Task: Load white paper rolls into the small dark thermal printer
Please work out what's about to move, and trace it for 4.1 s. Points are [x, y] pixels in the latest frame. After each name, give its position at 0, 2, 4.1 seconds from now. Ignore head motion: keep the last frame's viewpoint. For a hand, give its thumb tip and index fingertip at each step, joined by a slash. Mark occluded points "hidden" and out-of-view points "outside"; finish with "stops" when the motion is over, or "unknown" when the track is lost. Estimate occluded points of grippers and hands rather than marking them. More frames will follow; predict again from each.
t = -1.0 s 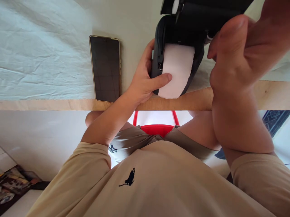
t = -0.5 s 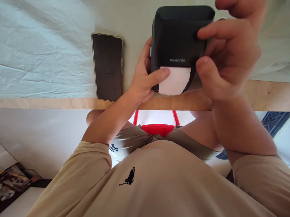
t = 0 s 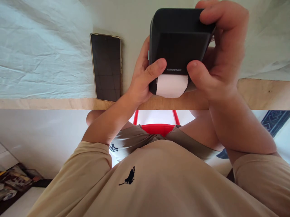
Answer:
thick white paper roll: [172, 84] [177, 47] hidden
left hand: [166, 49]/[167, 33] [153, 45]/[166, 41] [161, 48]/[171, 38]

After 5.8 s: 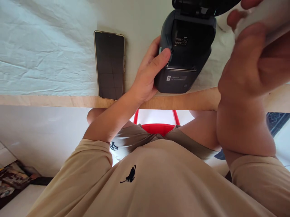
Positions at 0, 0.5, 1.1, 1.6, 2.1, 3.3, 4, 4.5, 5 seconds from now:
small dark thermal printer: [185, 51] [182, 52] [183, 50] [180, 49] [179, 48] [183, 51] stops
thin white paper roll: hidden [198, 41] [185, 50] [182, 48] [180, 49] [182, 52] [180, 77] [177, 81] [177, 80]
left hand: [167, 47]/[177, 37] [171, 50]/[177, 38] [169, 44]/[173, 38] [175, 59]/[170, 39] [173, 59]/[166, 36] [176, 73]/[171, 34] [175, 72]/[172, 34] [170, 56]/[173, 32] [152, 39]/[173, 26]

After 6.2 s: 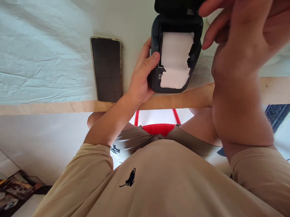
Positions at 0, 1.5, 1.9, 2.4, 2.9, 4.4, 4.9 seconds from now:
thick white paper roll: [242, 0] [242, 0] [242, 0] [242, 0] [242, 0] [181, 35] [182, 35]
thin white paper roll: [177, 47] [235, 23] [230, 36] [209, 43] [206, 46] stops
left hand: [158, 47]/[163, 37] [159, 48]/[164, 37] [159, 46]/[165, 36] [159, 47]/[164, 34] [160, 49]/[169, 38] [159, 50]/[167, 38] [164, 51]/[171, 37]
right hand: outside/[210, 9] [253, 17]/[231, 7] [210, 57]/[219, 25] [200, 62]/[211, 32] [218, 37]/outside [191, 54]/[191, 10] [194, 55]/[191, 40]

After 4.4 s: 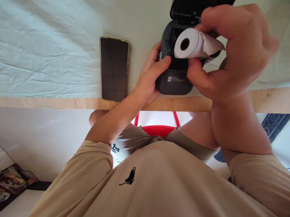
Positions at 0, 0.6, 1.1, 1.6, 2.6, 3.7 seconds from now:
small dark thermal printer: [181, 58] [184, 57] [184, 57] [183, 55] [189, 55] [187, 57]
thick white paper roll: [196, 44] [194, 43] [191, 53] [184, 54] [193, 57] [183, 85]
left hand: [168, 54]/[176, 43] [173, 56]/[181, 42] [174, 55]/[181, 36] [178, 62]/[173, 38] [180, 68]/[177, 45] [177, 54]/[180, 50]
right hand: [199, 60]/[203, 20] [201, 61]/[200, 47] [199, 62]/[194, 54] [188, 73]/[187, 58] [240, 36]/outside [197, 68]/[204, 44]

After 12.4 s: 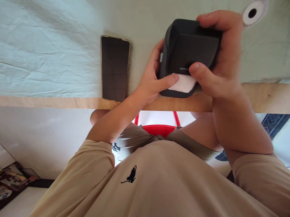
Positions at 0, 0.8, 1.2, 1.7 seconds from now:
thin white paper roll: [183, 83] [181, 83] [181, 85] [187, 67]
left hand: [179, 71]/[179, 42] [160, 44]/[180, 40] [161, 48]/[179, 39] [168, 51]/[178, 42]
right hand: [194, 70]/[201, 22] [198, 68]/[199, 28] [197, 74]/[198, 29] [205, 51]/[231, 6]

